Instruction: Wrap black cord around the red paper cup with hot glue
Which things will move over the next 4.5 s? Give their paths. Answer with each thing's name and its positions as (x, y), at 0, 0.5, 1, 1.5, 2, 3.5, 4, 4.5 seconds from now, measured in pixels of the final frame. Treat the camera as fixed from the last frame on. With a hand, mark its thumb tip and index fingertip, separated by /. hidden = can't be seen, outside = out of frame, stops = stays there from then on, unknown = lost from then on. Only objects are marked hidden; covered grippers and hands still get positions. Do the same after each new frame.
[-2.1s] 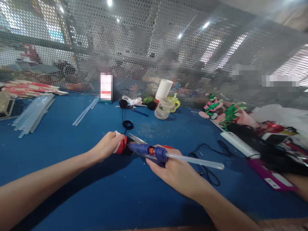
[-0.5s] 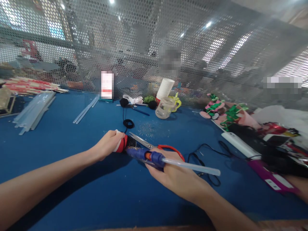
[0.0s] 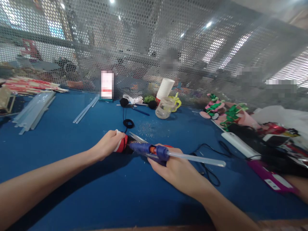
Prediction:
blue hot glue gun: (152, 151) (151, 152) (153, 145) (152, 141) (152, 141) (148, 155) (148, 155) (152, 151)
right hand: (152, 157)/(150, 159) (152, 157)/(152, 161) (153, 152)/(151, 153) (151, 149)/(151, 152) (151, 149)/(153, 153) (153, 161)/(150, 163) (153, 161)/(149, 163) (154, 157)/(153, 159)

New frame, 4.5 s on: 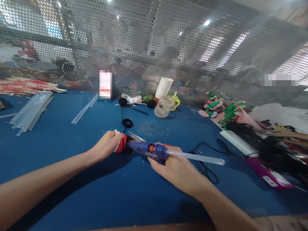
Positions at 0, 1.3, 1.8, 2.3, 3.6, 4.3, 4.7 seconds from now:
red and white paper cup: (123, 144) (125, 144) (126, 144) (129, 146) (129, 155) (137, 161) (138, 161)
blue hot glue gun: (151, 150) (151, 138) (166, 120) (166, 128) stops
black cord: (127, 123) (127, 123) (127, 123) (127, 123) (139, 122) stops
left hand: (124, 134)/(122, 143) (125, 135)/(118, 144) (125, 136)/(117, 145) (129, 144)/(119, 153) (131, 142)/(128, 150) (137, 152)/(127, 165) (135, 153)/(125, 167)
right hand: (152, 156)/(151, 158) (148, 146)/(154, 152) (163, 125)/(163, 129) (150, 129)/(150, 135) (151, 125)/(151, 130) (144, 129)/(145, 137) (139, 133)/(142, 140)

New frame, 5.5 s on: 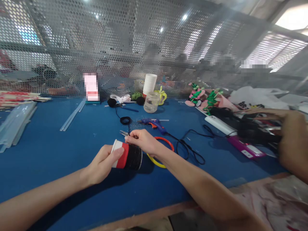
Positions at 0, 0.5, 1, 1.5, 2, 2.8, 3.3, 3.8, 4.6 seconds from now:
red and white paper cup: (127, 156) (116, 141) (117, 141) (121, 144) (120, 148) (120, 148) (119, 145) stops
blue hot glue gun: (154, 123) (154, 123) (154, 123) (154, 123) (154, 123) (153, 123) (153, 113) (145, 133) (144, 137)
left hand: (124, 148)/(118, 162) (111, 131)/(113, 135) (113, 131)/(116, 135) (119, 141)/(120, 153) (120, 134)/(123, 143) (122, 139)/(122, 150) (118, 135)/(117, 149) (117, 134)/(114, 147) (117, 134)/(118, 147)
right hand: (125, 138)/(131, 145) (125, 138)/(125, 128) (123, 147)/(123, 128) (128, 131)/(124, 134) (125, 150)/(123, 137) (156, 118)/(156, 118) (153, 123)/(154, 120) (143, 143)/(149, 149) (143, 146)/(150, 153)

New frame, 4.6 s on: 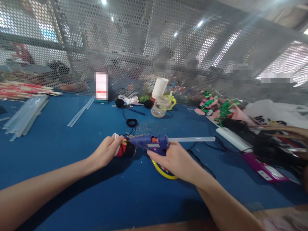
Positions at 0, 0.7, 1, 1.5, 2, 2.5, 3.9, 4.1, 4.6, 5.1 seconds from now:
blue hot glue gun: (153, 142) (152, 148) (151, 149) (150, 152) (148, 154) (148, 154) (151, 145) (151, 145) (149, 144) (148, 142)
right hand: (151, 152)/(158, 160) (150, 155)/(154, 161) (152, 156)/(153, 161) (152, 159)/(151, 163) (151, 160)/(150, 166) (150, 161)/(148, 164) (151, 152)/(152, 156) (151, 152)/(151, 156) (150, 151)/(150, 154) (149, 149)/(148, 153)

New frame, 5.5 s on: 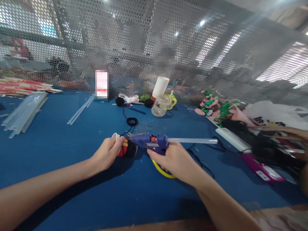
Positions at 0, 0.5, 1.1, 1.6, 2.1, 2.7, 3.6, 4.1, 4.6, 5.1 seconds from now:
blue hot glue gun: (152, 142) (153, 141) (153, 142) (154, 144) (153, 144) (151, 151) (150, 152) (152, 145) (151, 142) (151, 137)
left hand: (124, 137)/(117, 150) (125, 140)/(115, 152) (124, 139)/(115, 151) (124, 137)/(117, 151) (124, 136)/(118, 150) (123, 134)/(121, 148) (123, 133)/(122, 146) (123, 135)/(122, 149) (124, 138)/(118, 152) (126, 140)/(116, 152)
right hand: (151, 149)/(156, 156) (152, 149)/(158, 157) (153, 151)/(156, 157) (154, 152)/(158, 159) (154, 153)/(157, 158) (153, 157)/(154, 162) (151, 158)/(151, 162) (153, 152)/(157, 159) (152, 149)/(154, 154) (149, 146)/(153, 152)

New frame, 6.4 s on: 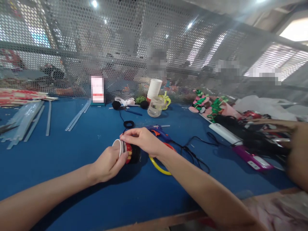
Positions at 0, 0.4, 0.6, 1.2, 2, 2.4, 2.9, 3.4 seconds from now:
red and white paper cup: (128, 152) (129, 153) (129, 154) (126, 154) (132, 158) (132, 158) (132, 159) (122, 147)
left hand: (127, 153)/(123, 164) (128, 149)/(121, 160) (129, 148)/(123, 160) (126, 138)/(124, 152) (128, 151)/(119, 166) (127, 154)/(120, 170) (126, 156)/(118, 171) (118, 134)/(120, 144)
right hand: (123, 137)/(121, 140) (132, 131)/(132, 134) (129, 137)/(131, 134) (138, 127)/(139, 125) (133, 133)/(134, 131) (130, 137)/(131, 136) (128, 143)/(129, 141) (133, 134)/(129, 134)

